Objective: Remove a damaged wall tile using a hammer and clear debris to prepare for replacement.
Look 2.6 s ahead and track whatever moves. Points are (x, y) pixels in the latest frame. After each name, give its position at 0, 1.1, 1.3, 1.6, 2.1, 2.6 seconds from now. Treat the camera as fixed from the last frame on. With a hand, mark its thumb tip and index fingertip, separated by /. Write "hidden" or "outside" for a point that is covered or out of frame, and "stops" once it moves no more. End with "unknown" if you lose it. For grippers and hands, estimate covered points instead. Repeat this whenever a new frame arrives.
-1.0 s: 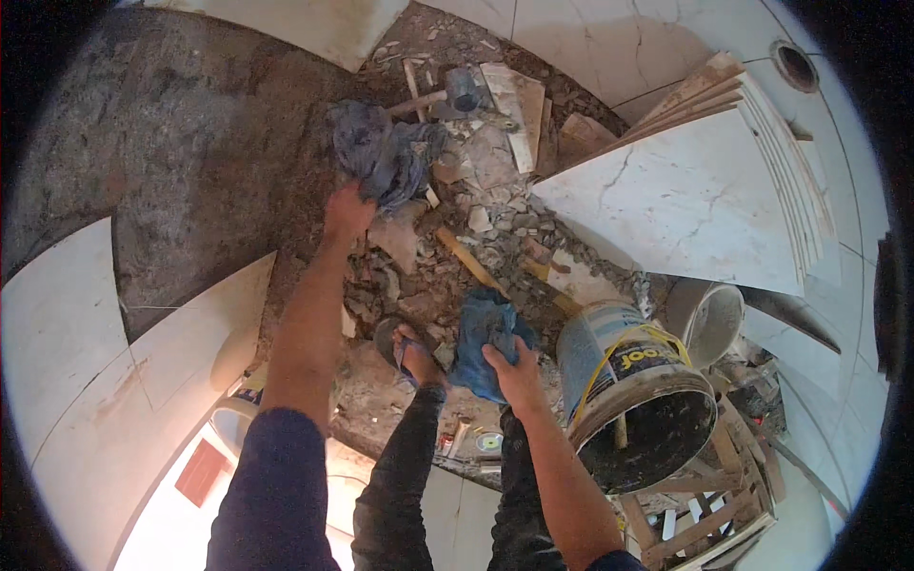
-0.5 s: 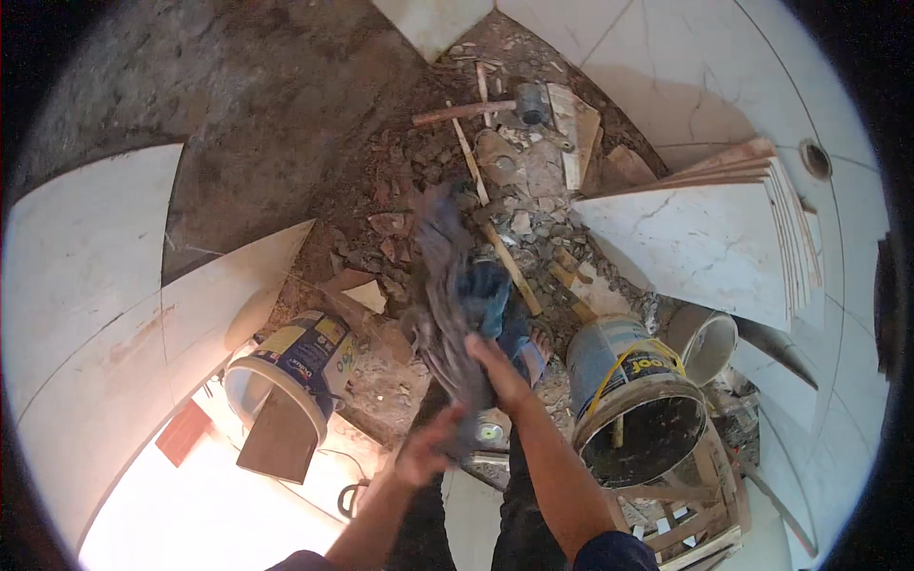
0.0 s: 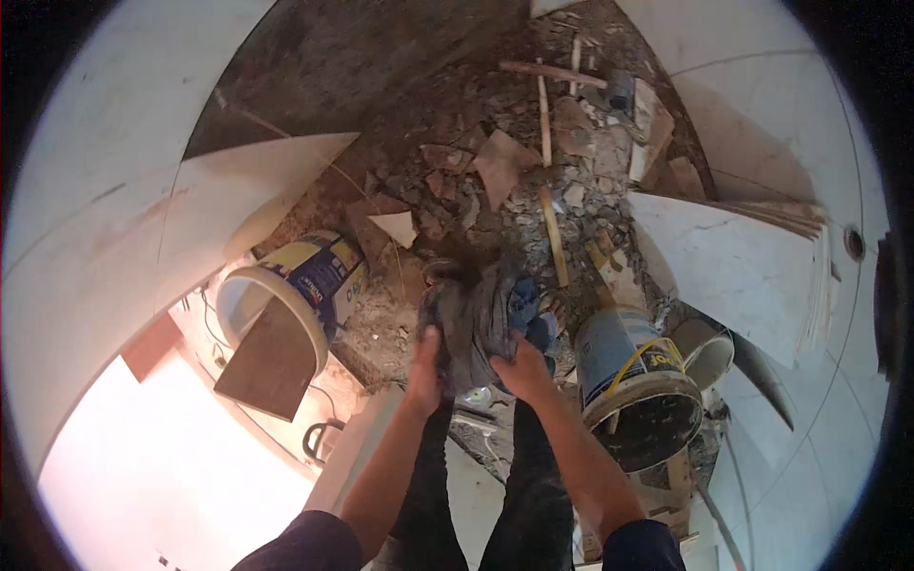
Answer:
grey cloth: (468, 325) (478, 321) (474, 323) (492, 329) (496, 319) (499, 318)
blue cloth: (526, 307) hidden hidden (483, 390) (486, 384) (482, 381)
brown broken tile piece: (501, 164) (516, 171) (512, 180) (466, 147) (361, 201) (410, 210)
left hand: (440, 335)/(435, 325) (506, 385)/(506, 379) (505, 381)/(508, 379) (525, 384)/(530, 378) (531, 383)/(533, 374) (537, 384)/(538, 376)
right hand: (492, 367)/(512, 336) (512, 167)/(511, 124) (503, 174)/(505, 143) (442, 136)/(456, 112) (394, 248)/(369, 234) (395, 257)/(392, 250)

